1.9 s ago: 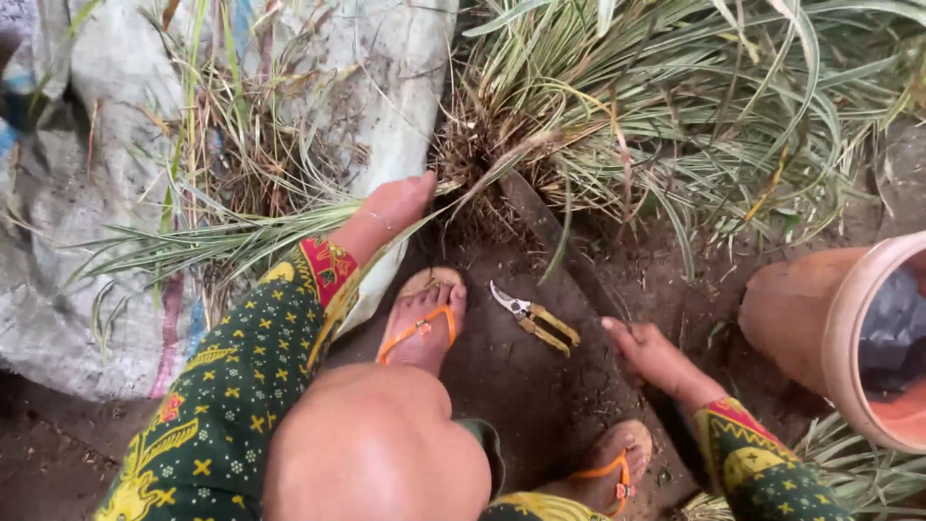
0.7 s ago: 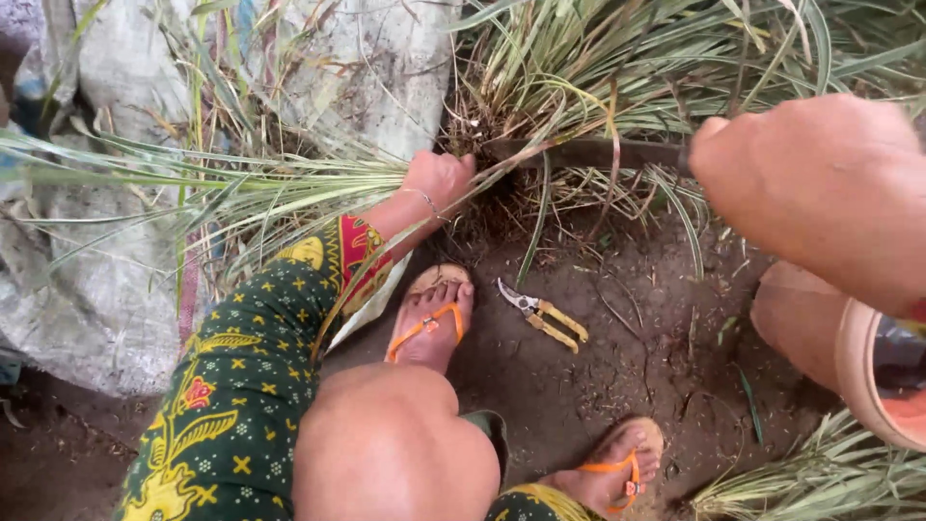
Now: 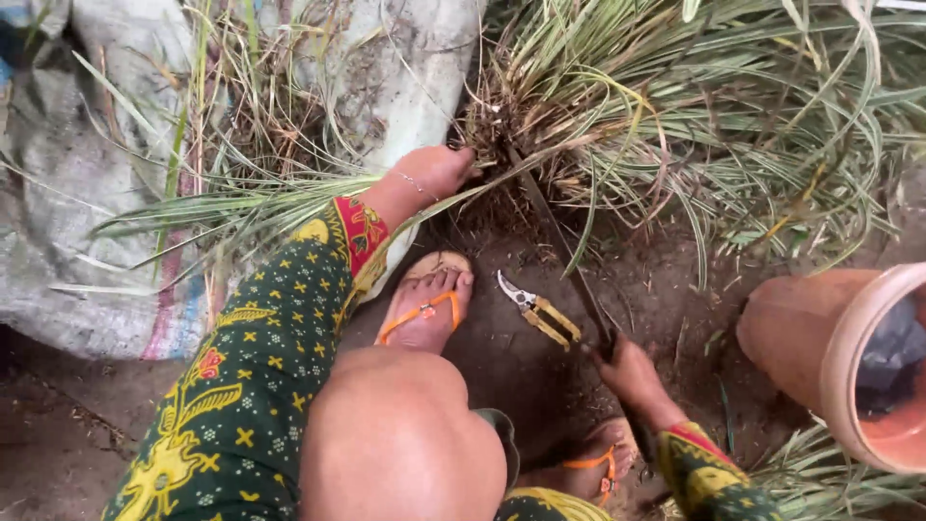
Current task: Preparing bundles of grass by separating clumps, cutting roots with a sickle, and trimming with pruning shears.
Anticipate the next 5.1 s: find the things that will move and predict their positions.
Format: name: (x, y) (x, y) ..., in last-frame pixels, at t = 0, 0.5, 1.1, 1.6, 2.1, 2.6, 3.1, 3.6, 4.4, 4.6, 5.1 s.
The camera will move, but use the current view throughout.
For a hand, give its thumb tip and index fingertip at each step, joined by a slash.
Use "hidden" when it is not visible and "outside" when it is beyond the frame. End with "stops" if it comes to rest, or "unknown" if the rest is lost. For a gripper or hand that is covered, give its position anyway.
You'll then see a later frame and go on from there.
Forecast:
long dark machete: (576, 275) (635, 266) (586, 257) (586, 266) (589, 258) (591, 262) (587, 258) (582, 244) (582, 254) (621, 252) (603, 246)
small bunch of striped grass with roots: (304, 195) (311, 201) (307, 216) (299, 210) (300, 204) (300, 195) (296, 196) (290, 195) stops
left hand: (474, 175)/(463, 168) (456, 183)/(443, 179) (444, 189)/(423, 185) (437, 187)/(418, 183) (431, 189)/(412, 184) (393, 177)/(399, 177) (394, 187)/(403, 180) (410, 188)/(405, 183) stops
right hand: (590, 355)/(609, 352) (648, 357)/(670, 382) (618, 335)/(639, 347) (616, 337)/(638, 349) (623, 334)/(646, 342) (632, 328)/(650, 332) (623, 322)/(643, 337) (618, 323)/(639, 329) (623, 339)/(641, 341) (668, 343)/(686, 362) (651, 332)/(672, 349)

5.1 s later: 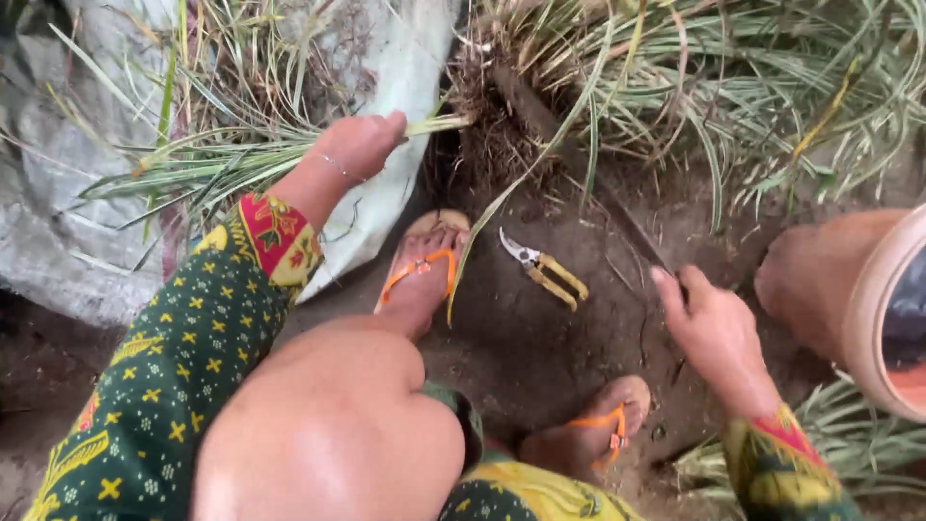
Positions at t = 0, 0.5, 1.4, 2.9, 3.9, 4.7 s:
long dark machete: (605, 195) (604, 186) (601, 223) (591, 239) hidden (632, 291)
small bunch of striped grass with roots: (275, 153) (278, 149) (292, 165) (289, 157) (327, 166) (239, 145)
left hand: (400, 150)/(392, 143) (387, 158)/(390, 148) (387, 155)/(389, 148) (380, 146)/(385, 142) (485, 142)/(459, 147) (429, 158)/(380, 146)
right hand: (657, 284)/(680, 301) (662, 272)/(690, 296) (635, 284)/(655, 311) (632, 312)/(654, 319) (539, 115)/(529, 101) (519, 76)/(508, 28)

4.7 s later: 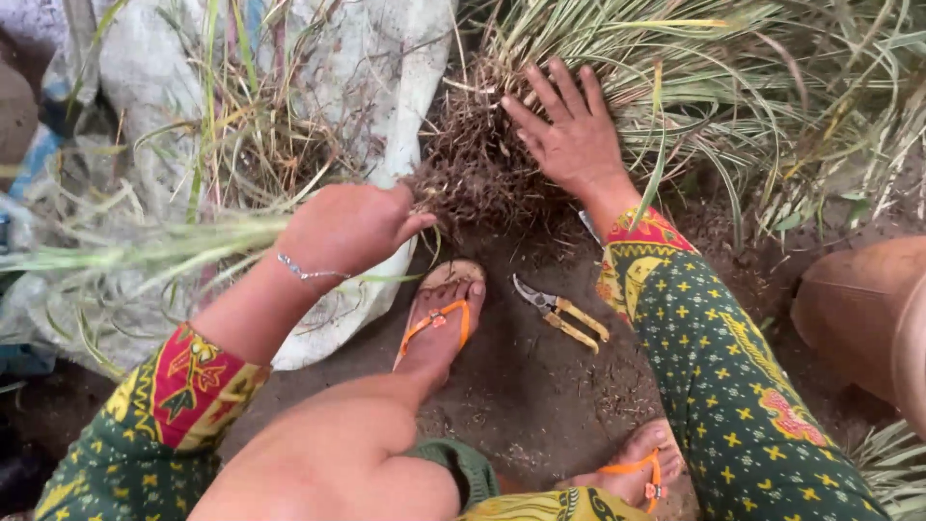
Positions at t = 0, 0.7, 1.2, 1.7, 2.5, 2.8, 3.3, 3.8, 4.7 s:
yellow-handled pruning shears: (558, 310) (558, 310) (558, 310) (553, 311) (474, 265) (473, 253) (443, 247) (453, 289) (423, 277)
small bunch of striped grass with roots: (253, 234) outside (197, 203) (220, 193) (220, 193) (220, 193) (214, 197) (207, 214) (240, 206)
left hand: (432, 227)/(386, 217) (152, 102)/(150, 123) (253, 155)/(259, 162) (273, 163)/(271, 151) (465, 293)/(460, 289) (445, 270)/(439, 272) (359, 175)/(330, 147) (320, 157)/(313, 160) (307, 152)/(295, 164)
right hand: (518, 134)/(503, 93) (650, 373)/(692, 340) (668, 361)/(695, 339) (560, 337)/(575, 296) (459, 285)/(467, 263) (466, 269)/(465, 265) (437, 289)/(440, 288) (451, 322)/(479, 286) (435, 334)/(421, 294)

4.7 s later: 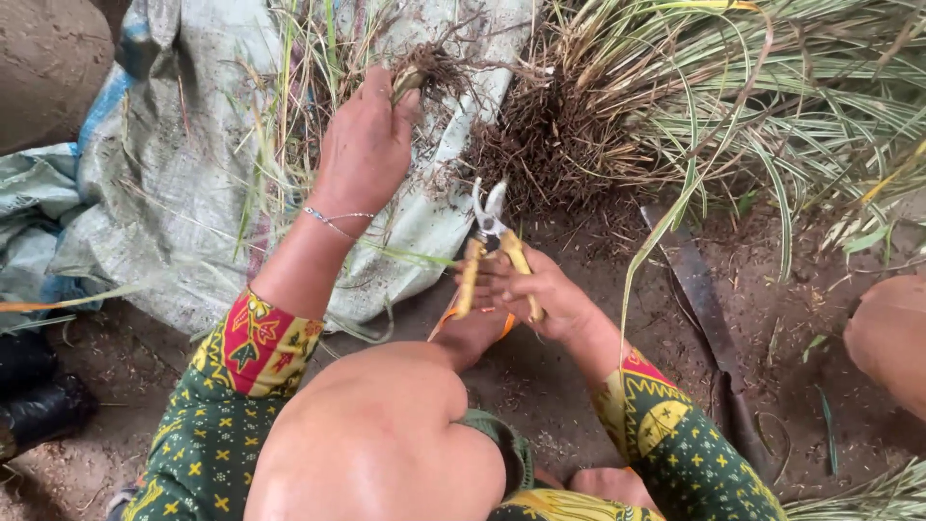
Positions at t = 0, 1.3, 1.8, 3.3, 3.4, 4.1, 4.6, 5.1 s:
yellow-handled pruning shears: (492, 243) (421, 161) (375, 157) (410, 146) (405, 155) (426, 172) (431, 148) (423, 150)
small bunch of striped grass with roots: (354, 137) (344, 168) (315, 181) (346, 175) (350, 172) (333, 176) (326, 174) (298, 170)
left hand: (411, 96)/(395, 109) (369, 127)/(367, 134) (324, 144)/(320, 138) (375, 138)/(361, 122) (375, 134)/(371, 124) (356, 113)/(361, 132) (367, 135)/(359, 174) (338, 139)/(332, 175)
right hand: (501, 301)/(488, 260) (418, 204)/(431, 177) (363, 168)/(399, 204) (404, 154)/(400, 171) (402, 163)/(399, 159) (435, 227)/(430, 187) (444, 201)/(431, 166) (396, 164)/(423, 197)

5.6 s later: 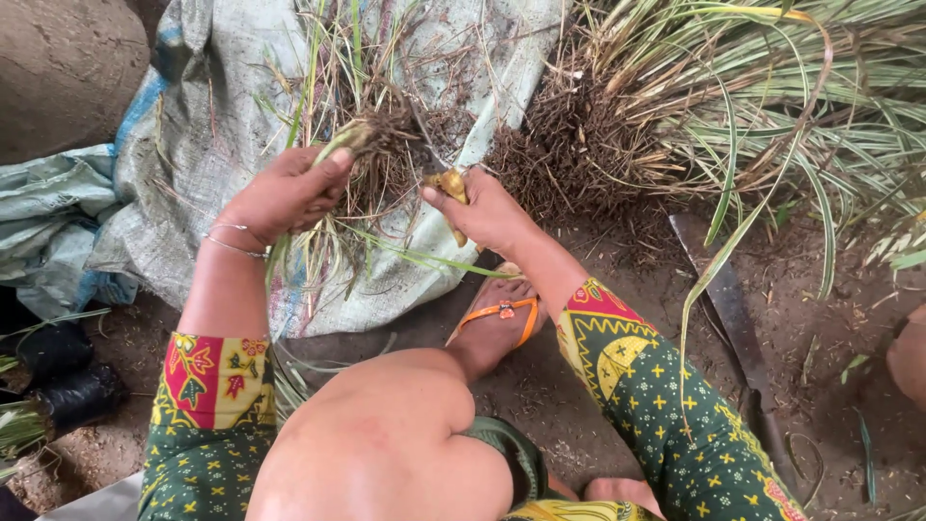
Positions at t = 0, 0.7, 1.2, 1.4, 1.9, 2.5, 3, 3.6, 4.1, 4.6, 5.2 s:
yellow-handled pruning shears: (443, 177) (448, 182) (464, 178) (466, 165) (460, 160) (443, 184) (457, 204) (427, 191) (441, 181) (446, 199) (554, 248)
small bunch of striped grass with roots: (311, 171) (359, 183) (272, 210) (273, 215) (256, 211) (260, 206) (322, 151) (338, 174) (348, 171) (290, 172) (334, 82)
left hand: (351, 151)/(338, 188) (409, 175)/(395, 180) (367, 158)/(359, 162) (357, 168)/(365, 174) (341, 156)/(345, 170) (355, 167)/(340, 180) (365, 152)/(354, 168) (382, 120)/(391, 159) (377, 119)/(389, 165) (364, 144)/(351, 170) (387, 157)/(410, 143)
right hand: (424, 191)/(446, 217) (425, 190)/(424, 190) (481, 228)/(459, 209) (481, 215)/(455, 200) (420, 176)/(457, 189) (429, 191)/(440, 212) (457, 226)/(453, 222) (429, 230)/(415, 224) (420, 188)/(428, 203) (420, 198)/(449, 237) (530, 275)/(550, 272)

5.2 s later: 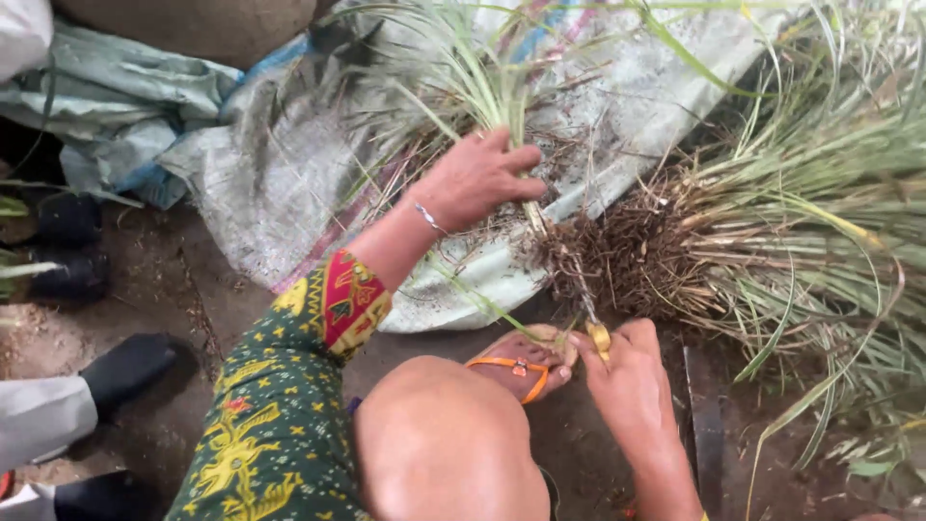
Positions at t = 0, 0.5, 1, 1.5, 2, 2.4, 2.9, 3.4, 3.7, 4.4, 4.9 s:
yellow-handled pruning shears: (596, 330) (593, 345) (617, 395) hidden hidden hidden (689, 378) stops
small bunch of striped grass with roots: (499, 123) (512, 152) (520, 118) (556, 175) (538, 157) (537, 159) (549, 160) (544, 169) (543, 167) (508, 145) (477, 89)
left hand: (505, 196)/(533, 194) (519, 216)/(541, 213) (496, 164)/(533, 159) (490, 179)/(474, 137) (539, 184)/(539, 160) (551, 191)/(544, 156) (549, 190)/(541, 146) (540, 186)/(534, 173) (541, 188)/(540, 173) (529, 140)/(531, 161) (469, 95)/(508, 93)
right hand: (581, 343)/(592, 348) (579, 364)/(579, 372) (609, 347)/(622, 329) (537, 224)/(549, 237) (557, 202)/(561, 192) (551, 202)/(563, 185) (558, 201)/(574, 196) (592, 196)/(604, 182) (596, 173)/(600, 176) (608, 192)/(617, 204) (525, 229)/(524, 175)

